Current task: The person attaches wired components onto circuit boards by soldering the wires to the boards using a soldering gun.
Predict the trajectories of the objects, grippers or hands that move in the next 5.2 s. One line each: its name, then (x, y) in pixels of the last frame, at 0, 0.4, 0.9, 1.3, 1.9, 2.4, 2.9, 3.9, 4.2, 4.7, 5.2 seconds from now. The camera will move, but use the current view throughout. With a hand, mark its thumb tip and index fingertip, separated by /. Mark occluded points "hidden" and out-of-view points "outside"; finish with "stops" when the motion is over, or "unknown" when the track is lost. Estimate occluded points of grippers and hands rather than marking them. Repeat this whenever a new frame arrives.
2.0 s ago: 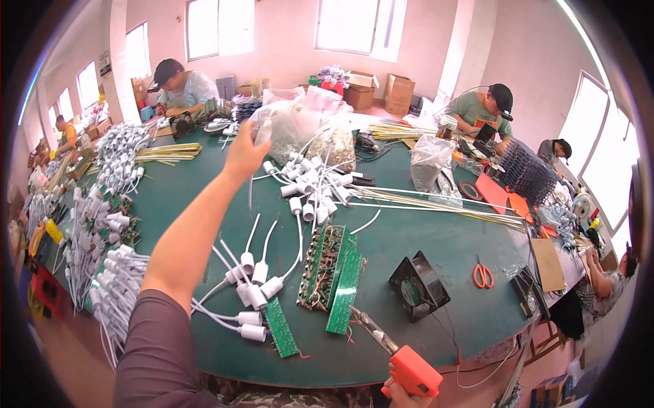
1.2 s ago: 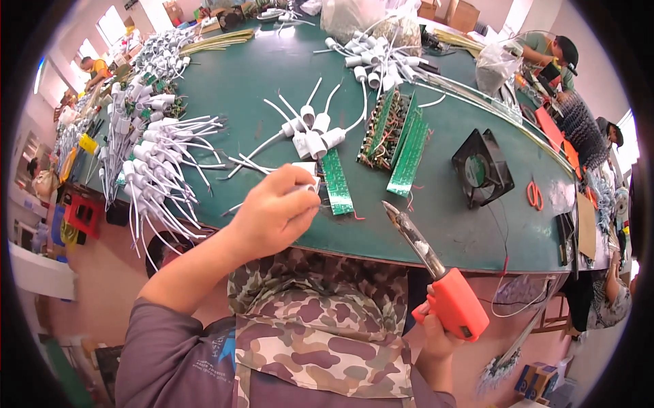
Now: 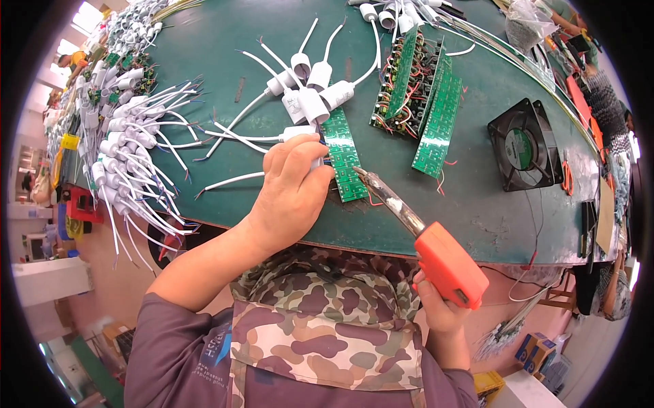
orange soldering gun: (442, 257) (430, 247) (423, 248) (423, 249) (437, 255) (436, 256) (427, 254) (445, 255) (443, 254) (445, 258) (455, 259)
white lamp socket with cable: (315, 163) (316, 164) (317, 165) (317, 165) (317, 164) (317, 164) (317, 165) (317, 166) (316, 167) (315, 176) (334, 143)
left hand: (321, 184)/(326, 173) (322, 186)/(325, 174) (317, 182)/(327, 175) (318, 181)/(326, 176) (318, 182)/(327, 174) (320, 183)/(324, 176) (318, 184)/(326, 177) (318, 185)/(326, 179) (318, 184)/(324, 178) (296, 187)/(310, 162) (310, 160)/(334, 151)
right hand: (416, 285)/(421, 271) (406, 279)/(417, 258) (402, 280)/(419, 248) (404, 280)/(425, 244) (411, 284)/(432, 250) (411, 285)/(436, 247) (407, 281)/(429, 244) (415, 285)/(429, 259) (418, 285)/(433, 258) (420, 287)/(444, 253) (432, 284)/(446, 262)

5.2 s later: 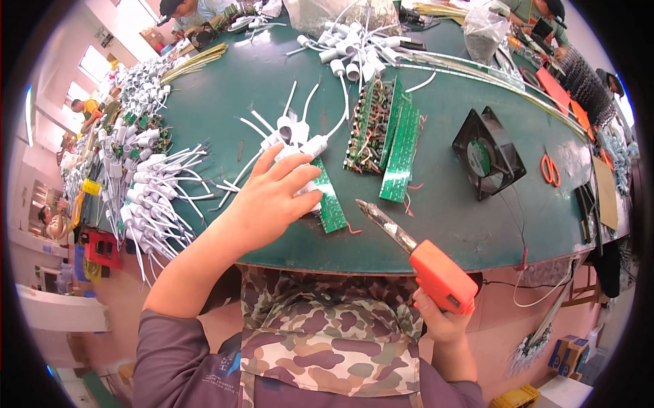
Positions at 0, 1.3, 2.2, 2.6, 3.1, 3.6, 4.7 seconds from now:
orange soldering gun: (437, 271) (475, 280) (444, 290) (431, 283) (415, 278) (414, 279) (424, 281)
white lamp socket with cable: hidden outside (303, 227) stops
left hand: (297, 203)/(314, 194) outside (312, 233)/(314, 226) (314, 233)/(316, 226) stops
right hand: (419, 298)/(428, 276) (447, 306)/(460, 277) (418, 314)/(421, 299) (409, 310)/(411, 297) (399, 306)/(406, 279) (398, 308)/(409, 277) (404, 309)/(409, 296)

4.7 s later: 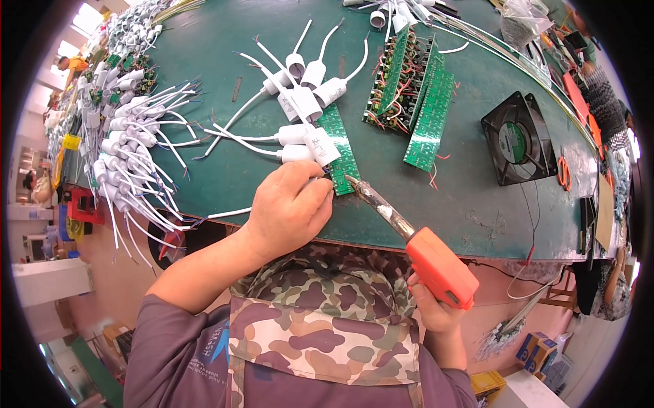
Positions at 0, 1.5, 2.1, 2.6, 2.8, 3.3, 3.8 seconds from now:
orange soldering gun: (434, 261) (442, 264) (453, 271) (485, 280) (496, 279) (545, 290) (552, 305)
green circuit board with white sockets: (340, 151) (340, 151) (340, 151) (326, 162) (317, 173) (292, 127) (302, 130)
white lamp socket with cable: (322, 146) (322, 146) (322, 146) (299, 159) (293, 163) (275, 127) (278, 126)
white lamp socket with cable: (311, 183) (309, 183) (314, 191) (288, 189) (279, 193) (291, 178) (290, 180)
left hand: (324, 193)/(327, 186) (323, 192)/(326, 185) (307, 179)/(307, 149) (316, 159)/(338, 136) (307, 171)/(323, 153) (283, 123)/(291, 106) (292, 126)/(304, 108)
right hand: (410, 289)/(417, 276) (418, 288)/(427, 273) (428, 290)/(437, 273) (457, 303)/(470, 275) (470, 297)/(482, 270) (519, 299)/(538, 274) (520, 319)/(545, 287)

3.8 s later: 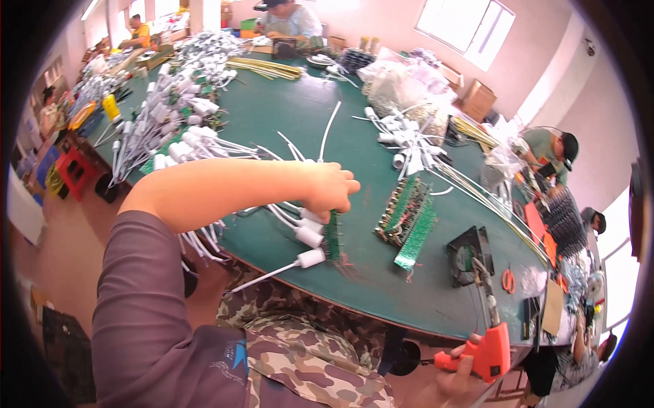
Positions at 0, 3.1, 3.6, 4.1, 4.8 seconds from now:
orange soldering gun: (493, 347) (477, 335) (480, 337) (480, 337) (488, 334)
long green circuit board: (391, 207) (391, 207) (379, 190) (314, 189) (340, 226)
right hand: (469, 358)/(486, 339) (456, 341)/(466, 331) (462, 345)/(471, 333) (461, 348)/(472, 331) (467, 346)/(480, 327)

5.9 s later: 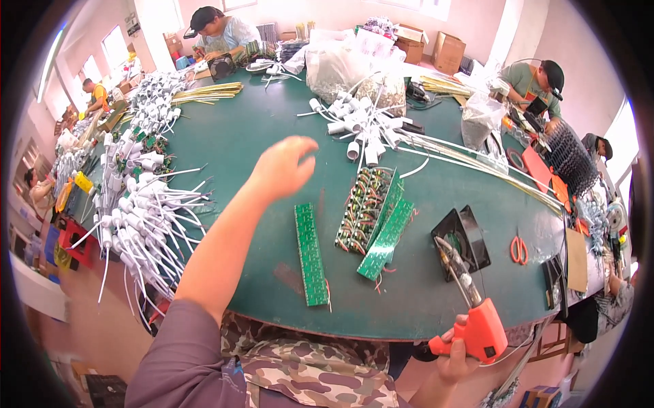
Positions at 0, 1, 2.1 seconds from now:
orange soldering gun: (482, 325) (494, 322) (378, 298)
white lamp socket with cable: hidden (266, 41) (323, 314)
left hand: (309, 170)/(314, 156) (281, 47)/(264, 38) (333, 331)/(331, 301)
right hand: (458, 345)/(470, 322) (466, 339)/(495, 308) (347, 313)/(361, 294)

